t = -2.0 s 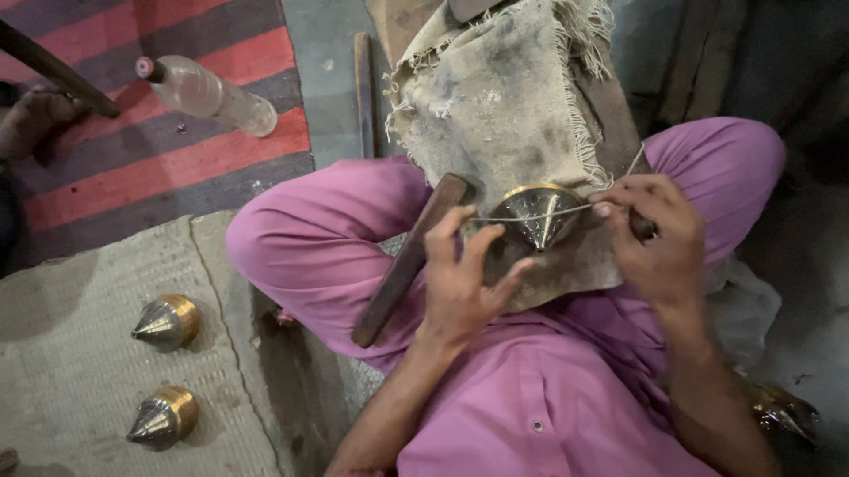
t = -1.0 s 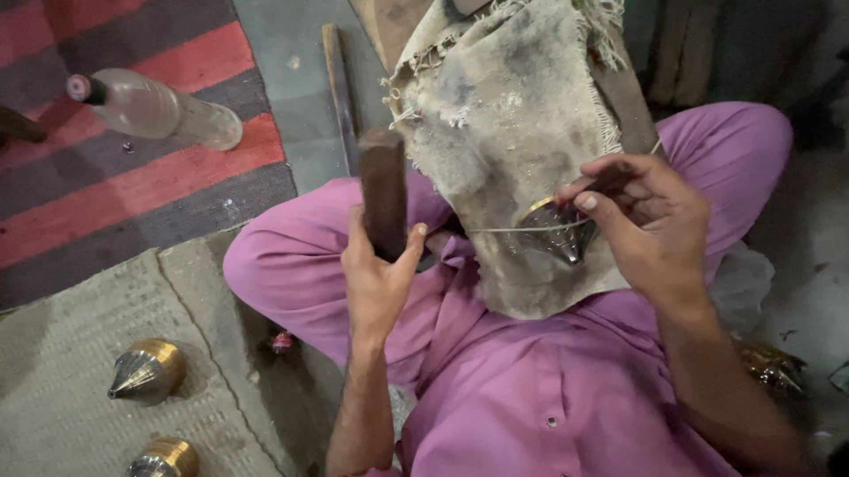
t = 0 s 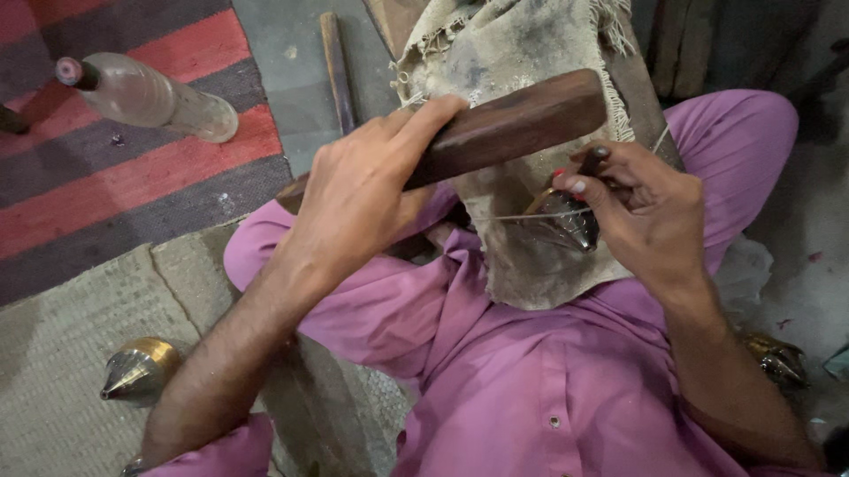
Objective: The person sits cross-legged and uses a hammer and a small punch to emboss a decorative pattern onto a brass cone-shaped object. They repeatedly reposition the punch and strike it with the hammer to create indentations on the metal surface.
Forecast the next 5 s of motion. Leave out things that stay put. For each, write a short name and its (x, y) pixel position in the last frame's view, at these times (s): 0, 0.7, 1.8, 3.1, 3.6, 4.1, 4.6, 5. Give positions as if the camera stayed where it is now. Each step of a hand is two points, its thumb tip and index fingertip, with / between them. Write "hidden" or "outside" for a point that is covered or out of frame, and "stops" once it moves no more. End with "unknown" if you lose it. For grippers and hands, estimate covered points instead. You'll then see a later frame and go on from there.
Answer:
dark wooden mallet stick: (451, 143) (433, 136) (492, 117) (458, 121) (503, 111) (428, 122) (385, 223) (404, 232)
small metal punch: (586, 172) (583, 170) (585, 168) (590, 165) (590, 166) (606, 159) (646, 137) (598, 147)
left hand: (439, 189)/(456, 98) (435, 137)/(479, 67) (456, 154)/(486, 60) (439, 123)/(497, 66) (465, 133)/(504, 46) (419, 129)/(462, 69) (421, 241)/(389, 211) (430, 247)/(401, 243)
right hand: (574, 181)/(577, 149) (568, 183)/(573, 156) (573, 173)/(584, 140) (576, 174)/(583, 152) (576, 175)/(581, 149) (600, 167)/(598, 153) (638, 142)/(637, 124) (598, 161)/(585, 136)

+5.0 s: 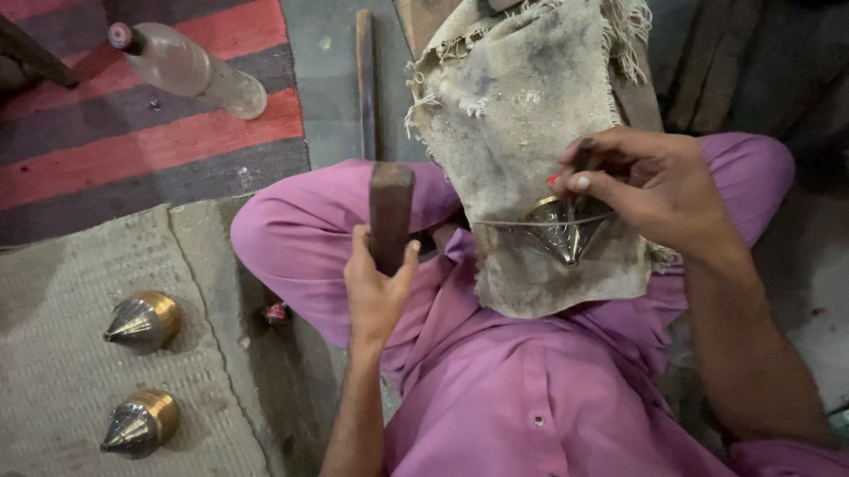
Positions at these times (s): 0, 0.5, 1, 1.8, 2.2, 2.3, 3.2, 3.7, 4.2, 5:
dark wooden mallet stick: (390, 225) (412, 219) (419, 307) (411, 239) (420, 214) (417, 215) (429, 155) (432, 138) (439, 128) (446, 113)
small metal punch: (577, 170) (620, 192) (601, 169) (583, 167) (560, 175) (557, 176) (544, 187) (546, 183) (548, 184) (583, 175)
left hand: (414, 244)/(388, 237) (438, 257)/(414, 238) (501, 268)/(466, 261) (473, 245)/(451, 236) (448, 248)/(425, 222) (442, 248)/(419, 222) (419, 178)/(438, 110) (419, 154)/(432, 88) (403, 131)/(448, 94) (451, 177)/(430, 129)
right hand: (575, 182)/(567, 157) (610, 198)/(608, 174) (599, 179)/(590, 155) (580, 178)/(572, 157) (553, 189)/(550, 167) (550, 192)/(547, 168) (538, 195)/(542, 173) (539, 191)/(542, 172) (539, 193)/(544, 171) (576, 185)/(578, 161)

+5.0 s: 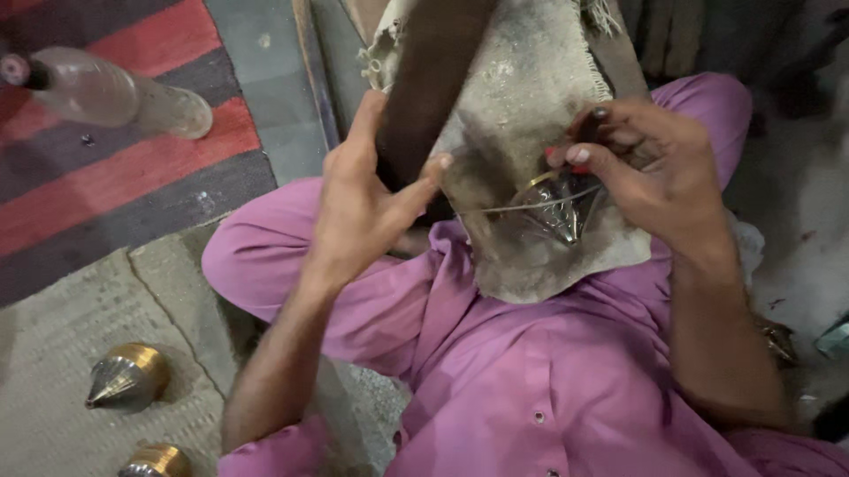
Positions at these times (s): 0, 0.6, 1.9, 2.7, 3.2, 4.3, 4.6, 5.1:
dark wooden mallet stick: (422, 93) (486, 57) (494, 36) (508, 78) (488, 95) (489, 83) (482, 111) (467, 114)
left hand: (439, 165)/(406, 114) (443, 145)/(441, 34) (419, 107)/(476, 48) (443, 127)/(481, 36) (439, 134)/(486, 43) (436, 137)/(473, 49) (435, 131)/(470, 45) (416, 131)/(466, 58)
right hand: (577, 151)/(576, 123) (575, 153)/(573, 126) (574, 150)/(573, 128) (578, 153)/(578, 140) (582, 153)/(577, 143) (585, 154)/(573, 146) (582, 157)/(572, 141) (583, 158)/(570, 132)

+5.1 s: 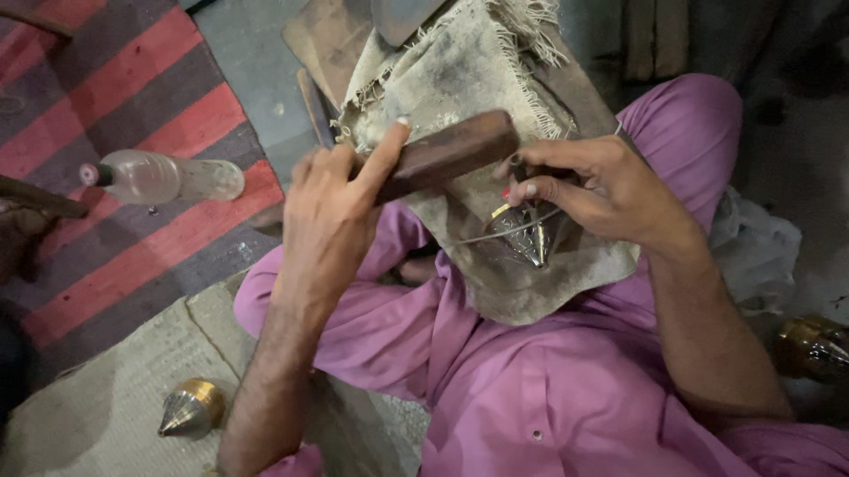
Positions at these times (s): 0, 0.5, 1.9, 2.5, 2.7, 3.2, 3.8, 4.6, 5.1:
dark wooden mallet stick: (394, 175) (391, 173) (405, 293) (391, 287) (393, 289) (367, 242) (348, 217) (349, 210) (348, 203)
small metal punch: (523, 183) (535, 168) (644, 179) (591, 181) (498, 203) (467, 208) (470, 208) (479, 202) (471, 203)
brass cone ornament: (525, 232) (525, 232) (541, 222) (525, 231) stops
thin cord: (537, 223) (537, 223) (575, 217) (539, 230) stops
left hand: (372, 187)/(395, 125) (365, 206)/(363, 139) (567, 260)/(501, 236) (437, 278)/(389, 249) (412, 301)/(386, 264) (378, 275)/(339, 225) (343, 231)/(324, 179) (334, 211)/(325, 165) (335, 205)/(338, 158)
right hand: (520, 193)/(505, 171) (541, 174)/(525, 154) (648, 193)/(627, 179) (574, 191)/(578, 166) (491, 210)/(484, 190) (466, 206)/(454, 189) (465, 208)/(466, 196) (476, 206)/(480, 195) (465, 210)/(460, 194)

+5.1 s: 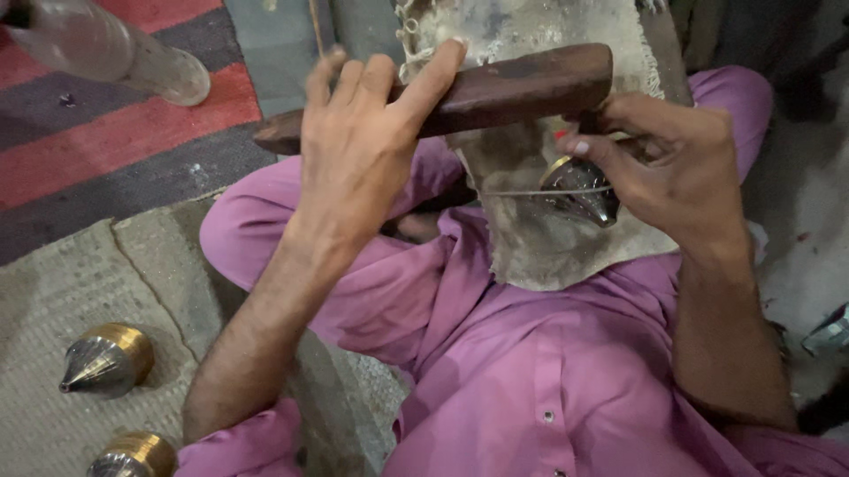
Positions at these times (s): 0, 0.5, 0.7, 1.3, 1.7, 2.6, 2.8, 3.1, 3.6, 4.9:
dark wooden mallet stick: (438, 103) (415, 77) (372, 98) (418, 87) (434, 91) (496, 63) (491, 62) (532, 37) (500, 52) (544, 1)
small metal punch: (585, 133) (661, 105) (628, 110) (643, 114) (647, 107) (643, 114) (642, 111) (645, 107) (663, 101) (662, 100)
left hand: (406, 108)/(452, 34) (447, 143)/(421, 68) (498, 140)/(464, 93) (445, 145)/(416, 97) (453, 144)/(424, 97) (494, 82)/outside (489, 59)/outside (475, 31)/outside (470, 92)/outside (505, 44)/outside
right hand: (574, 140)/(575, 120) (634, 110)/(634, 96) (624, 120)/(622, 102) (628, 127)/(635, 111) (634, 120)/(641, 99) (630, 122)/(637, 101) (631, 123)/(639, 100) (630, 121)/(639, 97) (648, 112)/(653, 85) (648, 118)/(649, 88)

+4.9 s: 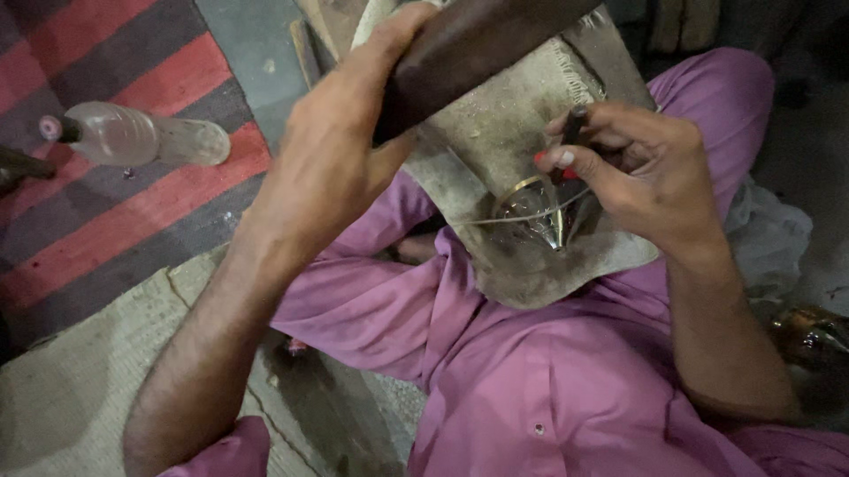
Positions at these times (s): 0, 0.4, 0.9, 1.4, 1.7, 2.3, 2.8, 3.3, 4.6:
dark wooden mallet stick: (451, 60) (380, 152) (404, 236) stops
small metal punch: (568, 138) (664, 106) (729, 81) (724, 78) (724, 84) (733, 86) (728, 85) (725, 86) (730, 92)
smartphone: hidden hidden hidden hidden hidden hidden (315, 371) (302, 377) (297, 374)
left hand: (396, 121)/(435, 39) (384, 206)/(364, 139) (223, 303)/(203, 294) (360, 311)/(344, 304) (383, 318)/(360, 310) (377, 323)/(337, 317) (328, 345)/(268, 365) (323, 351)/(250, 393) (317, 348)/(248, 385)
right hand: (559, 156)/(554, 128) (647, 108)/(649, 101) (718, 85)/(716, 78) (715, 77)/(718, 72) (719, 83)/(718, 80) (720, 87)/(721, 83) (717, 86)/(718, 83) (710, 90)/(711, 84) (714, 89)/(713, 89)

